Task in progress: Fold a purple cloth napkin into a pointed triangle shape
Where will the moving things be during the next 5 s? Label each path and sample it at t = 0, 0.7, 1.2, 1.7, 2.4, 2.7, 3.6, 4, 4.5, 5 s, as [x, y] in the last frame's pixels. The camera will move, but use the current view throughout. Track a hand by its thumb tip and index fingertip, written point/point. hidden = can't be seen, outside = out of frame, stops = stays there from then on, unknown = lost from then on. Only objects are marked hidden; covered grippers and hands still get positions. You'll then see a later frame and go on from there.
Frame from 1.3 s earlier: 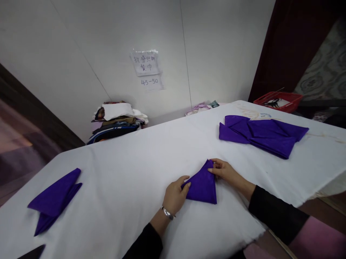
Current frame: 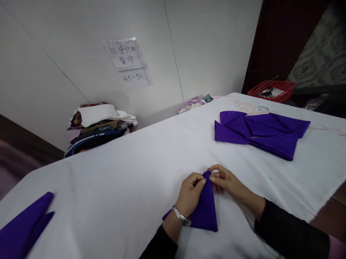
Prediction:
purple cloth napkin: [202, 209] [202, 210] [203, 210] [202, 208] [199, 203] [199, 202] [197, 202] [195, 202] [200, 204] [196, 205]
left hand: [205, 179]/[206, 184] [206, 180]/[209, 186] [204, 180]/[205, 175] [203, 181]/[204, 172] [202, 186]/[205, 175] [202, 186]/[206, 179] [211, 193]/[212, 181] [214, 193]/[214, 177] [204, 209]/[195, 187] [171, 209]/[172, 197]
right hand: [210, 179]/[209, 173] [209, 179]/[207, 182] [209, 180]/[212, 184] [209, 178]/[207, 180] [207, 173]/[207, 174] [207, 172]/[207, 174] [209, 172]/[205, 169] [199, 208]/[190, 181] [199, 199]/[192, 178] [199, 207]/[192, 184]

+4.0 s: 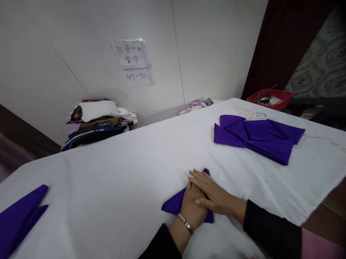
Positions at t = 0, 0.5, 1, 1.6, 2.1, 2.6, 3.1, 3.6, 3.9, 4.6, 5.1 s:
purple cloth napkin: [194, 200] [197, 203] [194, 204] [196, 206] [196, 203] [196, 202] [196, 200] [191, 209] [185, 202] [184, 196] [183, 198]
left hand: [212, 193]/[213, 177] [202, 208]/[193, 186] [169, 206]/[170, 195] [171, 212]/[174, 207] [172, 208]/[173, 206] [164, 217]/[170, 201] [198, 217]/[206, 202] [188, 201]/[191, 196] [179, 192]/[180, 186] [179, 178]/[183, 169] [178, 176]/[179, 171]
right hand: [197, 206]/[189, 180] [197, 198]/[191, 177] [197, 205]/[191, 183] [198, 205]/[193, 182] [201, 196]/[198, 175] [202, 195]/[198, 174] [202, 191]/[198, 174] [207, 205]/[200, 198] [198, 193]/[196, 189] [191, 188]/[187, 177] [185, 183]/[180, 177]

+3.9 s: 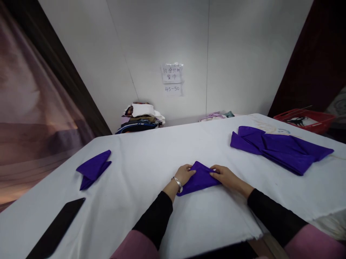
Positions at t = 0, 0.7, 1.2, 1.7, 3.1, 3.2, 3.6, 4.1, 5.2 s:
left hand: [196, 171]/[196, 168] [196, 163]/[201, 157] [196, 161]/[197, 159] [196, 162]/[196, 165] [194, 165]/[198, 166] [194, 164]/[198, 166] [195, 165]/[199, 166] [196, 166]/[198, 167] [208, 186]/[201, 170]
right hand: [210, 173]/[209, 172] [205, 170]/[203, 164] [201, 166]/[197, 162] [201, 165]/[198, 165] [199, 171]/[200, 172] [200, 171]/[201, 172] [201, 171]/[202, 173] [201, 172]/[200, 172] [215, 204]/[210, 181]

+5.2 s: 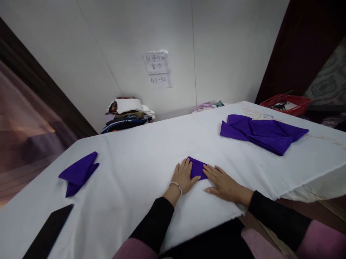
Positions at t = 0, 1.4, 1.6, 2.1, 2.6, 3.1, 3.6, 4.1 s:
purple cloth napkin: [195, 170] [190, 173] [189, 173] [189, 173] [189, 173] [194, 170] stops
left hand: [200, 176]/[192, 162] [172, 170]/[173, 165] [167, 177]/[167, 175] [171, 185]/[174, 184] [166, 186]/[170, 187] [195, 176]/[193, 163] stops

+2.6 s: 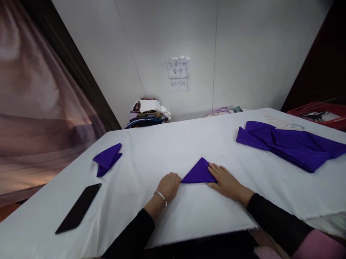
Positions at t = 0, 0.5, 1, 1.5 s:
left hand: [178, 181]/[181, 183] [207, 177]/[205, 165] stops
right hand: [209, 184]/[206, 168] [207, 184]/[206, 166] [197, 175]/[197, 158] [204, 178]/[203, 161]

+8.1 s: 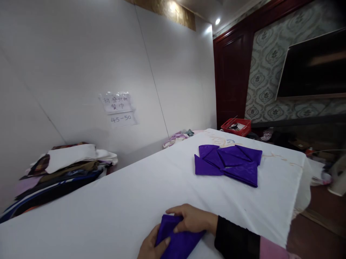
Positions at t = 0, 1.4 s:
purple cloth napkin: [177, 237] [172, 213]
left hand: [173, 236]/[172, 222] [161, 207]/[162, 200]
right hand: [176, 237]/[165, 214] [175, 210]/[172, 193]

